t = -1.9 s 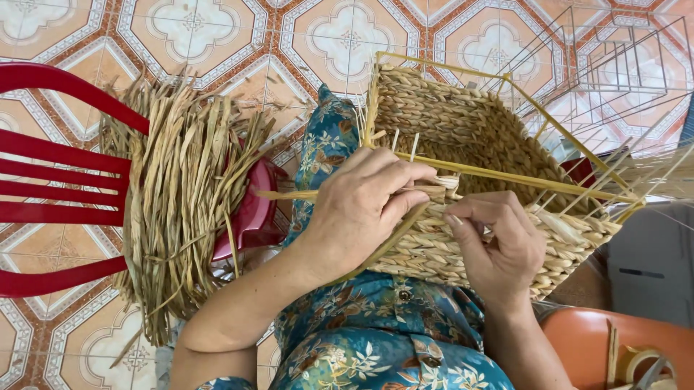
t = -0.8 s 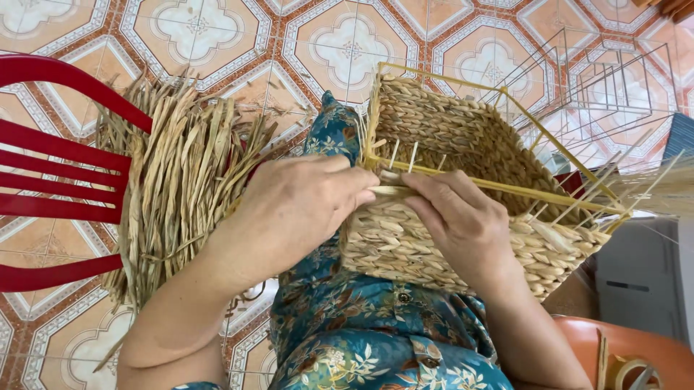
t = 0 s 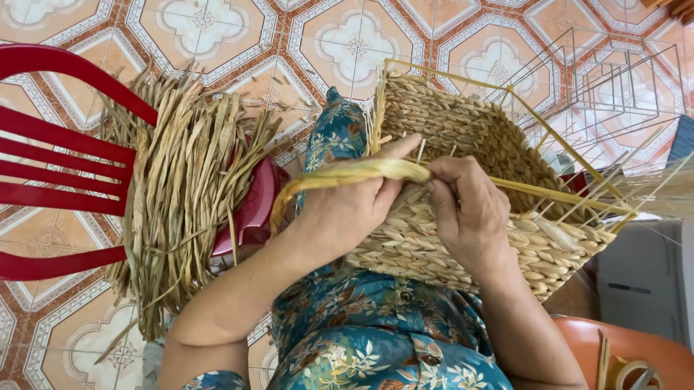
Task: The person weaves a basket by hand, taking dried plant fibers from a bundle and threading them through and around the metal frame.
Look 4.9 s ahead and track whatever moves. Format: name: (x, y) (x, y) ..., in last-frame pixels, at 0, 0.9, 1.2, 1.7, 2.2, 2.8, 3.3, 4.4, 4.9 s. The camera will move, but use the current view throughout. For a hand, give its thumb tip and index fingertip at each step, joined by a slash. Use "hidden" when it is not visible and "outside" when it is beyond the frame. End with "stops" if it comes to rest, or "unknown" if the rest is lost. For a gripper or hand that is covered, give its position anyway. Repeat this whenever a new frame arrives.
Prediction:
golden dried fiber strand: (268, 226) (244, 217) (236, 214) (277, 138) (302, 171) (283, 190) hidden (274, 197) (302, 201)
pale green dried fiber strand: (347, 171) (322, 159) (317, 162) hidden hidden (388, 188) (367, 162) (333, 238) (336, 232)
left hand: (408, 172)/(415, 140) (396, 210)/(397, 174) (388, 189)/(378, 173) (389, 167)/(397, 136) (406, 198)/(405, 180) (385, 212)/(370, 175) (364, 167)/(353, 149) (380, 154)/(394, 143) (369, 146)/(374, 150)
right hand: (433, 179)/(437, 169) (434, 169)/(444, 146) (398, 198)/(400, 160) (412, 167)/(414, 157) (411, 164)/(400, 140) (407, 162)/(411, 153) (385, 177)/(388, 156) (420, 193)/(402, 157) (536, 180)/(524, 182)

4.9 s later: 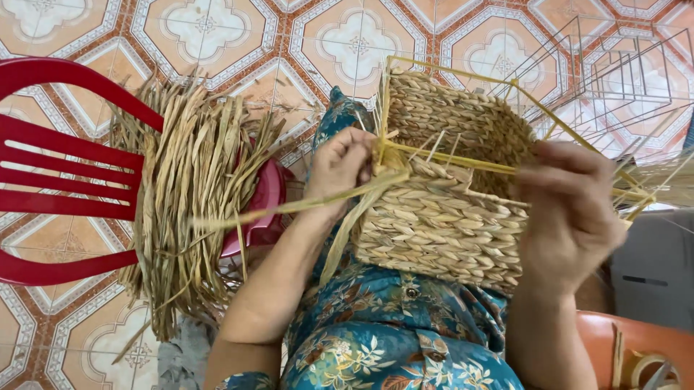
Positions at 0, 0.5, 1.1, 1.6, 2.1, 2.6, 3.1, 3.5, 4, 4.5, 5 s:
woven basket with metal frame: (477, 184) (473, 188) (469, 188) (466, 190) (472, 186) (473, 183) (497, 188) (514, 201) (414, 176) (414, 171) (414, 169)
golden dried fiber strand: (309, 203) (360, 242) (427, 211) (269, 157) (288, 159) (296, 157) (417, 189) (512, 214) (485, 244) (488, 228) (497, 228)
pale green dried fiber strand: (343, 233) (339, 237) (337, 240) (342, 235) (347, 238) (366, 187) (384, 158) (538, 193) (496, 262) (487, 214) (509, 195)
left hand: (374, 147)/(379, 151) (351, 149)/(353, 147) (307, 129)/(314, 126) (157, 132)/(191, 132) (280, 207)/(292, 214) (370, 196)/(363, 169) (399, 182)/(393, 175) (337, 103)/(337, 91) (292, 131)/(290, 124) (344, 135)/(336, 116) (493, 205)/(488, 201)
right hand: (540, 177)/(527, 179) (611, 214)/(599, 217) (595, 215)/(582, 218) (580, 224)/(588, 215) (393, 166)/(374, 117) (403, 175)/(379, 131) (399, 182)/(411, 159) (688, 223)/outside (579, 189)/(579, 179) (540, 193)/(545, 176) (558, 201)/(572, 180)

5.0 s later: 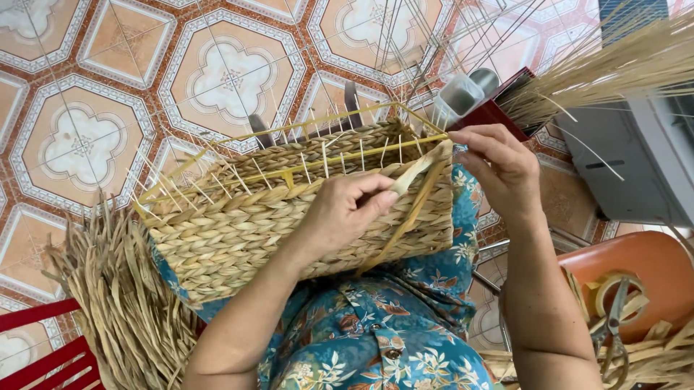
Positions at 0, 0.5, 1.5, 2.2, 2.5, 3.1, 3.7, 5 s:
golden dried fiber strand: (412, 217) (409, 214) hidden (328, 144) (352, 188) (366, 170) hidden (374, 187)
pale green dried fiber strand: (408, 179) (371, 204) (311, 217) (276, 239) (312, 222) (373, 195) (365, 177) (258, 198)
left hand: (396, 198)/(394, 192) (403, 176)/(414, 154) (423, 226)/(408, 162) (396, 161)/(402, 159) (415, 178)/(414, 169) (338, 183)/(344, 182) (360, 195)/(357, 178) (348, 179)/(340, 180)
right hand: (457, 158)/(456, 135) (436, 150)/(437, 143) (455, 140)/(451, 131) (419, 156)/(422, 146) (421, 147)/(417, 137) (413, 149)/(415, 145) (387, 178)/(389, 157) (403, 163)/(405, 156)

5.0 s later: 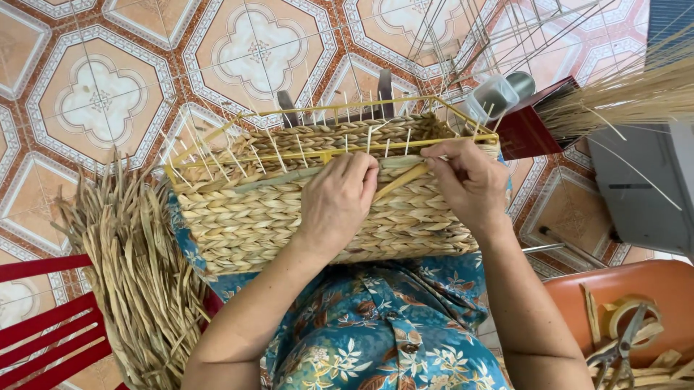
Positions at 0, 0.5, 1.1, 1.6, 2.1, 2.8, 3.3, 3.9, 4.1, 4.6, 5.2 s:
woven basket with metal frame: (334, 190) (334, 191) (337, 190) (340, 189) (339, 190) (343, 191) (345, 192) (343, 199) (345, 197) (388, 183) (386, 179)
golden dried fiber strand: (399, 181) (404, 167) (344, 62) (290, 164) (282, 174) (273, 172) (379, 174) (369, 200) (356, 207) (396, 186) (392, 187)
pale green dried fiber strand: (282, 179) (280, 201) (340, 191) (394, 182) (393, 171) (403, 79) (288, 169) (318, 170) (316, 171) (371, 148) (366, 146)
left hand: (376, 169)/(367, 169) (381, 182)/(388, 159) (412, 157)/(412, 153) (366, 169)/(367, 159) (368, 180)/(370, 168) (403, 153)/(401, 147) (351, 174)/(347, 169) (344, 240)/(335, 228) (281, 253)/(282, 240) (130, 278)/(130, 273) (182, 231)/(174, 233)
right hand: (432, 159)/(436, 152) (433, 165)/(433, 151) (429, 154)/(428, 143) (417, 158)/(414, 154) (412, 170)/(409, 150) (418, 154)/(419, 147) (407, 158)/(405, 150) (450, 152)/(443, 150) (473, 159)/(466, 159) (531, 166)/(518, 161) (525, 162)/(517, 157)

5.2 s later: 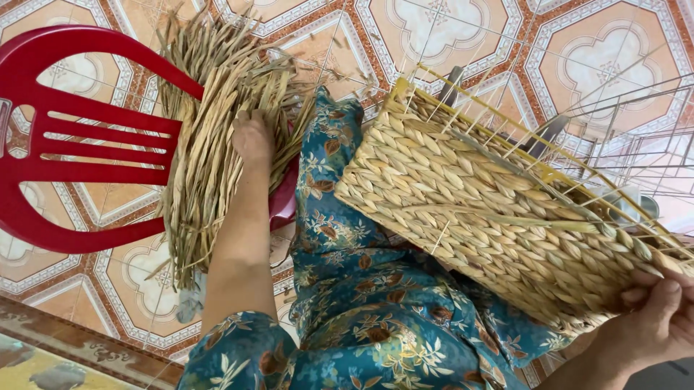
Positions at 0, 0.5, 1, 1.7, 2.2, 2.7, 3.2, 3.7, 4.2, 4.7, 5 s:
golden dried fiber strand: (504, 217) (507, 215) (504, 209) (492, 203) hidden hidden hidden hidden hidden hidden hidden
pale green dried fiber strand: (510, 166) (512, 164) (513, 158) (494, 153) (483, 137) (480, 135) (484, 142) (571, 153) (496, 163) (465, 144) (469, 143)
wide tan dried fiber strand: hidden (257, 145) (251, 107) (472, 88) (416, 166) (424, 167) (407, 168) (386, 164) (397, 175) (397, 173) (404, 174)
left hand: (268, 120)/(261, 116) (264, 125)/(259, 119) (249, 68)/(249, 68) (451, 81)/(492, 63) (580, 201)/(574, 193) (575, 205)/(571, 196) (532, 193)/(556, 184) (586, 207)/(568, 181) (573, 216)/(573, 209) (518, 200)/(534, 190) (525, 198)/(551, 185)
right hand: (673, 284)/(668, 275) (682, 276)/(668, 272) (680, 273)/(669, 268) (664, 261)/(658, 255) (593, 216)/(605, 220) (581, 227)/(593, 227) (585, 193)/(594, 190) (577, 189)/(589, 184) (568, 190)/(573, 182) (581, 187)/(581, 185) (585, 190)/(594, 186)

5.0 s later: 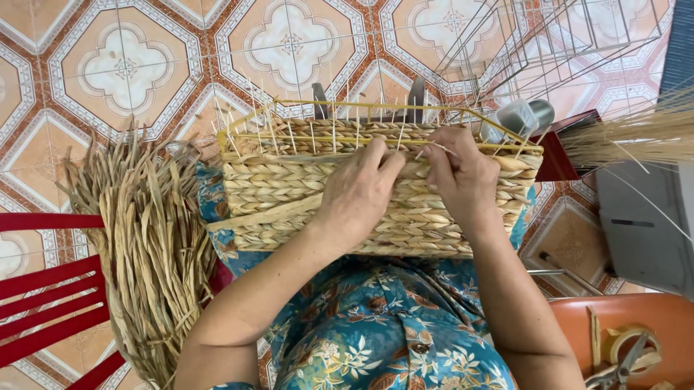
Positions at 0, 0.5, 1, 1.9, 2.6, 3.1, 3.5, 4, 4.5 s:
pale green dried fiber strand: (314, 159) (312, 158) (335, 173) (374, 199) (392, 174) (370, 155) (349, 109) (381, 111) (377, 157)
wide tan dried fiber strand: (273, 213) (271, 212) (245, 177) (316, 126) (264, 137) (236, 126) (266, 137) (361, 223) (385, 184)
left hand: (387, 178)/(397, 158) (374, 178)/(396, 152) (372, 161)/(361, 155) (401, 154)/(384, 161) (396, 194)/(380, 143) (364, 163)/(359, 139) (365, 178)/(359, 173) (387, 161)/(374, 126) (395, 162)/(390, 153)
right hand: (429, 146)/(434, 140) (605, 93)/(591, 96) (398, 166)/(401, 151) (417, 151)/(424, 141) (409, 144)/(412, 140) (385, 169)/(385, 149) (397, 152)/(406, 144) (411, 176)/(394, 152) (409, 90)/(397, 82)

